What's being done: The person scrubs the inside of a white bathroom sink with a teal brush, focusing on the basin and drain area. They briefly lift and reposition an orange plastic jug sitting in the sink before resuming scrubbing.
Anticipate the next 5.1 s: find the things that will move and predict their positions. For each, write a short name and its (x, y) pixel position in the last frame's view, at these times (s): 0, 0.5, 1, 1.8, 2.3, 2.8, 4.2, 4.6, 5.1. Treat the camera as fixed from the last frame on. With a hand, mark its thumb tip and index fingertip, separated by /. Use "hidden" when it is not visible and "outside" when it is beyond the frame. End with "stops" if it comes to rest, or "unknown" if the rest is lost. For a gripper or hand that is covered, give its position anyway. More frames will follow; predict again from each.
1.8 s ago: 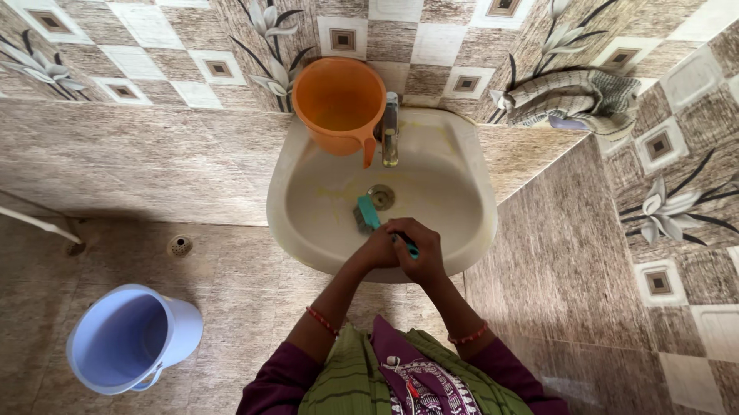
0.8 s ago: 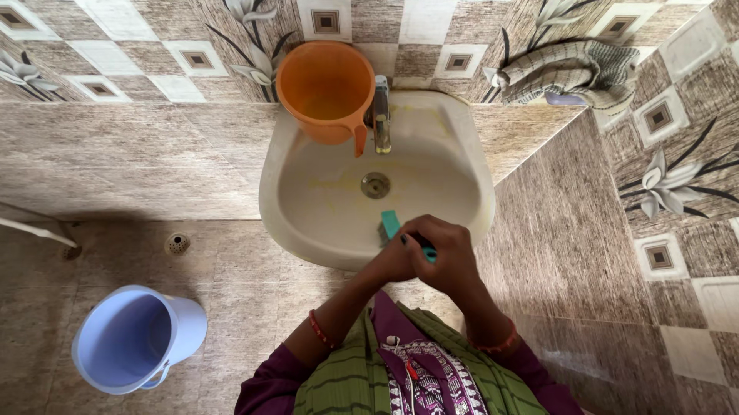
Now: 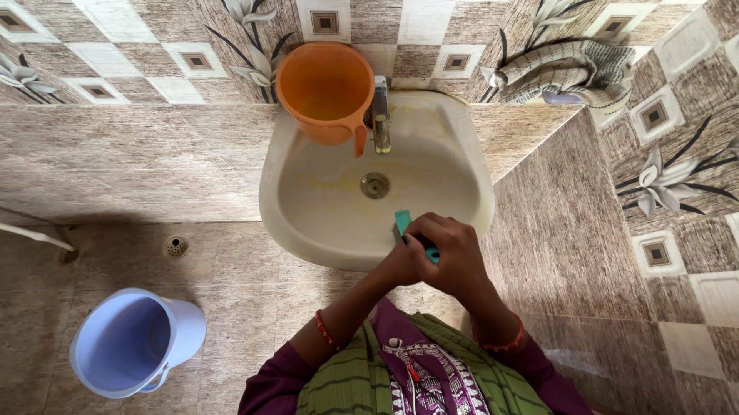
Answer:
teal scrub brush: (404, 227) (384, 221) (368, 203) (366, 202) (375, 223) (371, 228) (378, 225) (359, 205) (379, 221)
left hand: (440, 256)/(438, 246) (426, 245)/(423, 236) (406, 230)/(403, 222) (403, 227)/(399, 220) (416, 244)/(416, 234) (417, 261)/(413, 251) (418, 252)/(417, 238) (402, 230)/(402, 221) (411, 253)/(411, 240)
right hand: (412, 241)/(411, 235) (408, 232)/(401, 224) (389, 220)/(383, 212) (385, 215)/(380, 208) (395, 229)/(389, 222) (394, 255)/(388, 237) (390, 243)/(386, 233) (385, 220)/(376, 213) (387, 243)/(383, 232)

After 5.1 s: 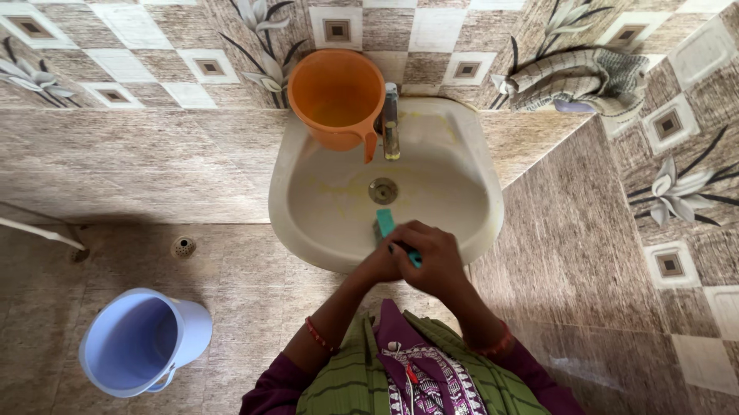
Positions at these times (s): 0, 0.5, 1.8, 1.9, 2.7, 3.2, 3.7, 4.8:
teal scrub brush: (388, 227) (385, 232) (375, 221) (387, 231) (391, 234) (378, 212) (376, 209) (395, 234)
left hand: (420, 258)/(420, 246) (424, 264)/(423, 247) (420, 248)/(415, 241) (430, 259)/(427, 250) (428, 265)/(424, 255) (409, 249)/(408, 236) (409, 242)/(406, 230) (430, 264)/(426, 254)
right hand: (396, 250)/(392, 239) (400, 255)/(395, 246) (403, 237)/(396, 234) (412, 246)/(405, 241) (403, 254)/(398, 246) (390, 240)/(383, 235) (387, 233)/(383, 225) (406, 255)/(403, 244)

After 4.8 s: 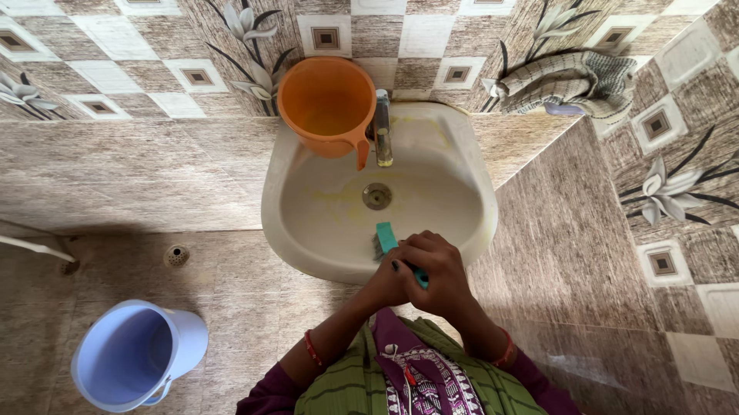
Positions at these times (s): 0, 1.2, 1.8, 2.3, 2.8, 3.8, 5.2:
teal scrub brush: (389, 243) (377, 235) (356, 224) (346, 208) (368, 224) (356, 211) (355, 216)
left hand: (425, 272)/(420, 262) (419, 266)/(416, 255) (412, 251)/(411, 243) (396, 237)/(392, 231) (410, 247)/(408, 234) (409, 237)/(408, 228) (395, 247)/(393, 236)
right hand: (401, 266)/(398, 255) (397, 255)/(390, 247) (394, 244)/(384, 235) (373, 233)/(365, 224) (379, 241)/(376, 235) (394, 233)/(386, 226) (376, 245)/(368, 230)

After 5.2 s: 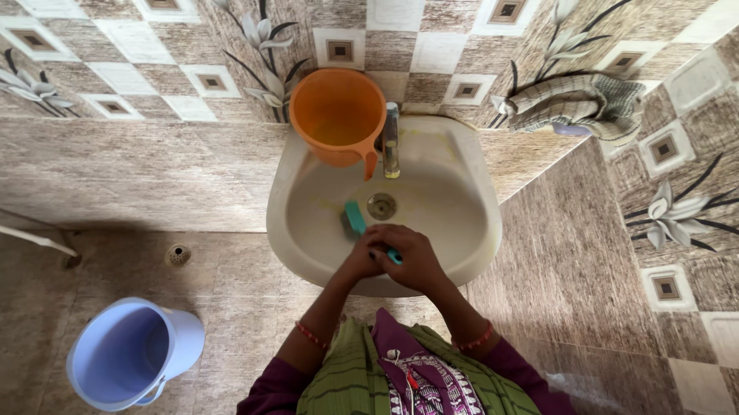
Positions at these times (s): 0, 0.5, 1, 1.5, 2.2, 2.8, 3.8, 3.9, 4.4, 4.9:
teal scrub brush: (359, 225) (357, 221) (355, 228) (375, 246) (371, 249) (388, 253) (349, 214) (353, 218) (356, 215) (371, 242)
left hand: (397, 257)/(395, 246) (398, 246)/(395, 231) (398, 257)/(395, 243) (417, 270)/(416, 259) (414, 274)/(411, 260) (437, 280)/(438, 267) (395, 236)/(391, 231) (404, 242)/(400, 235) (395, 241)/(394, 229) (407, 268)/(405, 253)
right hand: (379, 256)/(372, 241) (380, 242)/(371, 234) (376, 253)/(369, 242) (392, 262)/(386, 253) (389, 270)/(385, 260) (414, 269)/(409, 263) (376, 233)/(369, 227) (385, 237)/(377, 229) (370, 237)/(364, 228) (378, 257)/(374, 252)

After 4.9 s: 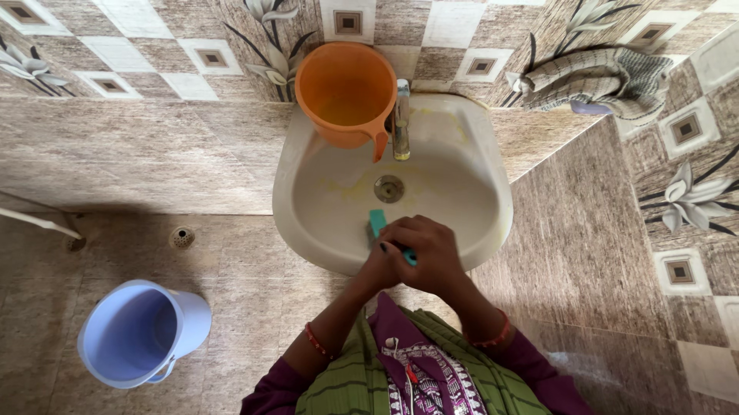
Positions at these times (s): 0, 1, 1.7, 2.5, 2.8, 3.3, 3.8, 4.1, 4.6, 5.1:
teal scrub brush: (380, 228) (364, 194) (347, 194) (343, 205) (431, 218) (350, 217) (383, 212) (363, 209) (358, 210) (379, 217)
left hand: (415, 254)/(413, 239) (405, 219)/(405, 213) (400, 213)/(398, 205) (394, 233)/(390, 231) (444, 257)/(444, 241) (396, 243)/(394, 233) (411, 241)/(412, 225) (401, 236)/(398, 228) (411, 238)/(407, 231) (418, 257)/(413, 248)
right hand: (389, 245)/(385, 240) (391, 217)/(383, 210) (387, 218)/(378, 212) (383, 235)/(374, 230) (423, 246)/(417, 237) (380, 240)/(373, 233) (384, 236)/(383, 229) (381, 235)/(374, 228) (390, 230)/(383, 222) (389, 255)/(387, 238)

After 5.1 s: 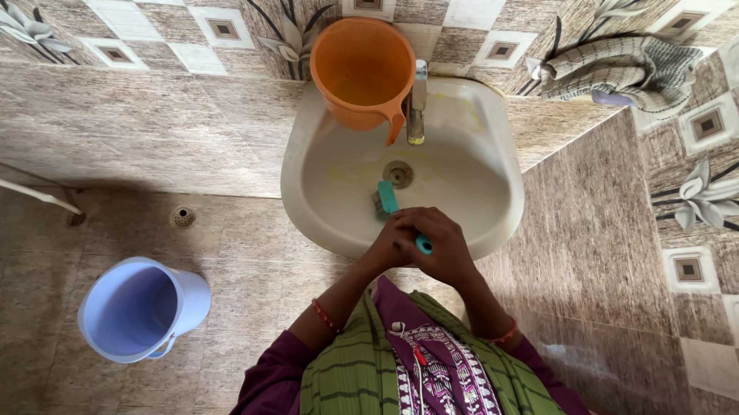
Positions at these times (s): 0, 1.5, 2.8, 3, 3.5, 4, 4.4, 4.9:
teal scrub brush: (390, 204) (350, 211) (351, 205) (352, 205) (351, 202) (360, 201) (419, 169) (366, 187)
orange plastic jug: (363, 73) (364, 145) (416, 116) (372, 83) (359, 72) (361, 78) stops
left hand: (426, 246)/(421, 238) (386, 254)/(377, 249) (386, 250)/(379, 246) (387, 251)/(379, 246) (384, 251)/(376, 245) (391, 241)/(386, 235) (435, 222)/(441, 209) (417, 222)/(402, 222)
right hand: (402, 243)/(400, 226) (403, 159)/(416, 173) (490, 164)/(484, 176) (440, 126)/(434, 138) (387, 121)/(401, 135) (383, 206)/(381, 190) (406, 207)/(408, 204) (427, 182)/(420, 209)

